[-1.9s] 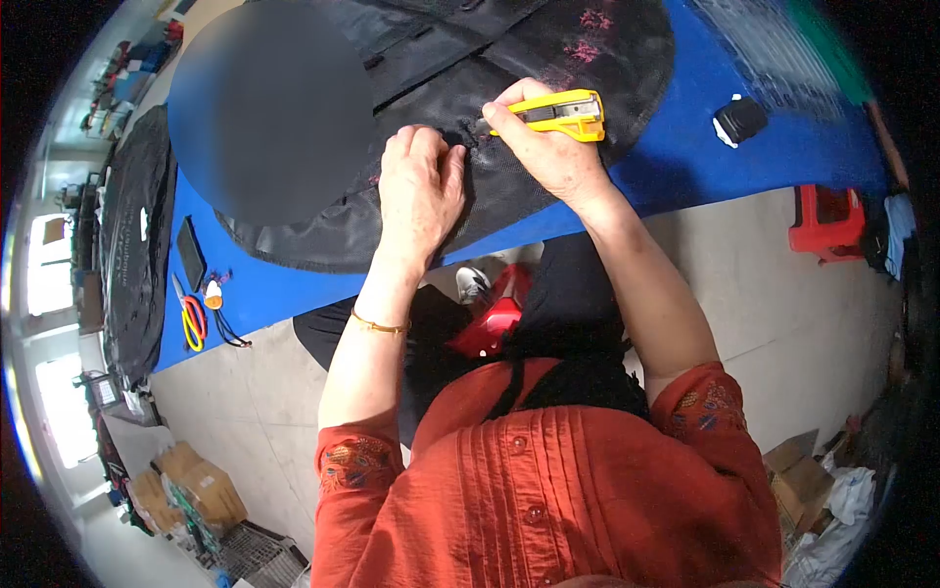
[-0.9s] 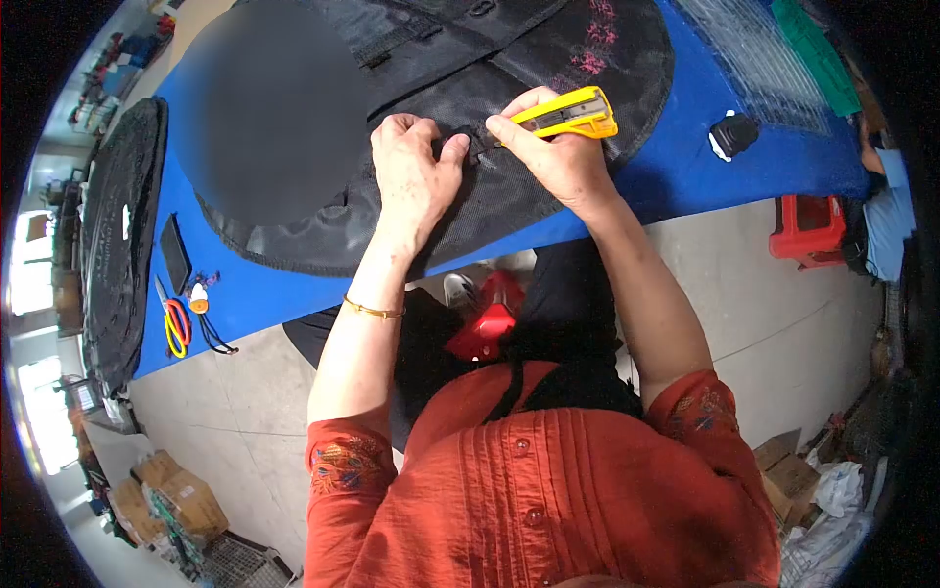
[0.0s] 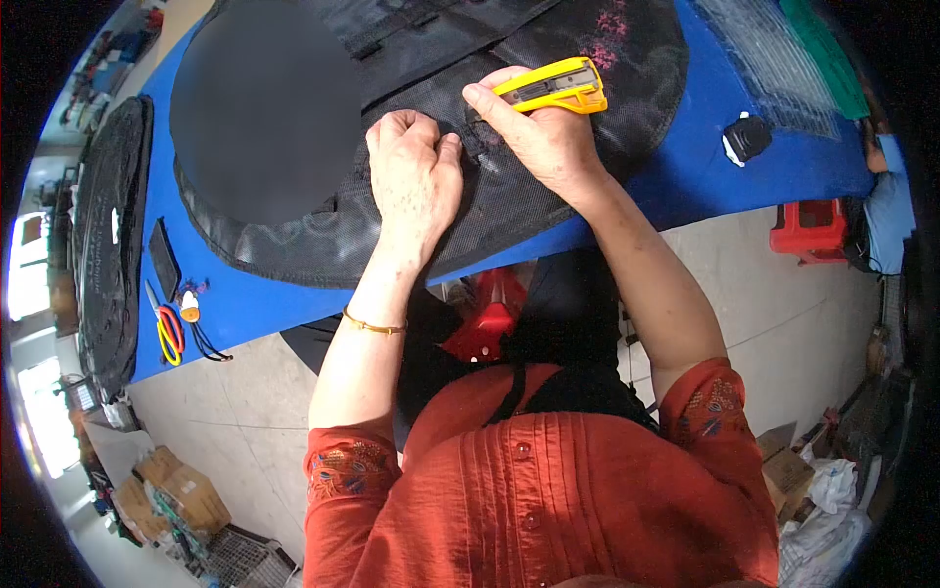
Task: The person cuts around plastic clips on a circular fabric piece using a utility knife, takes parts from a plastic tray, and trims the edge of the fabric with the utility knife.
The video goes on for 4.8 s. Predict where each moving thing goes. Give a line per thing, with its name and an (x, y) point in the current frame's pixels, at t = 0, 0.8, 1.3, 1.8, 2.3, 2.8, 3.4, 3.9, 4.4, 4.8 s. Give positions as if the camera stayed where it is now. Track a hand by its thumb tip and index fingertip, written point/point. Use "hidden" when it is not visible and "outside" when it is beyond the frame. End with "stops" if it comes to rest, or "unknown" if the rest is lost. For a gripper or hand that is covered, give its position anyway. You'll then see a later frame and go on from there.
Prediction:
yellow utility knife: (552, 88) (556, 100) (562, 106) (566, 103) (580, 100) (572, 107) (568, 112) (574, 112) (578, 107) (558, 92)
right hand: (470, 100)/(475, 97) (479, 103)/(489, 104) (485, 110)/(497, 116) (491, 112)/(499, 115) (497, 107)/(505, 114) (488, 109)/(499, 115) (487, 116)/(499, 119) (494, 119)/(505, 122) (493, 112)/(504, 120) (478, 91)/(484, 98)

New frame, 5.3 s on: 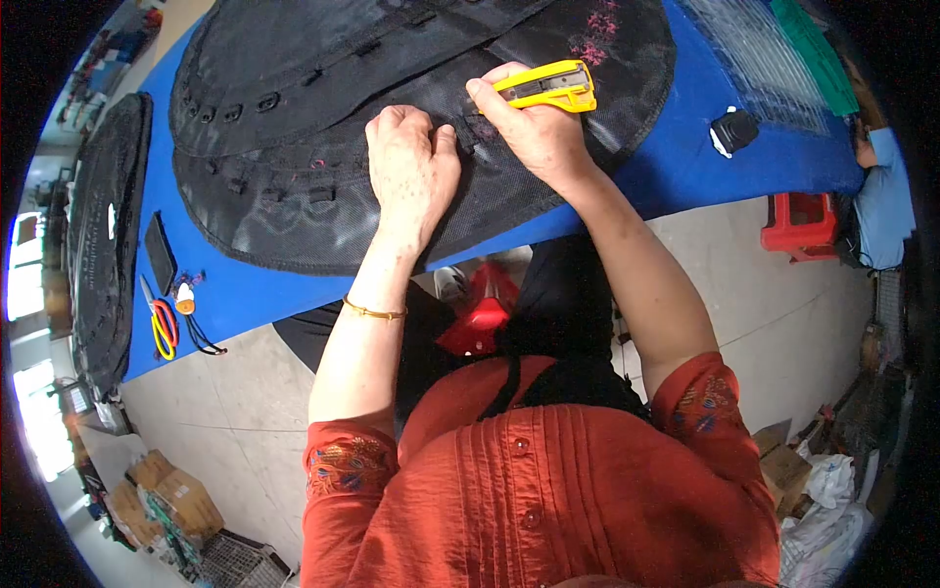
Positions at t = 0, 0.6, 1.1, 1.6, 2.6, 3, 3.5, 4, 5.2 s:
right hand: (471, 90)/(479, 95) (476, 94)/(484, 96) (483, 102)/(494, 110) (488, 105)/(498, 115) (472, 93)/(477, 93) (476, 91)/(480, 97) (469, 91)/(473, 93) (470, 92)/(477, 99) (485, 103)/(493, 113)

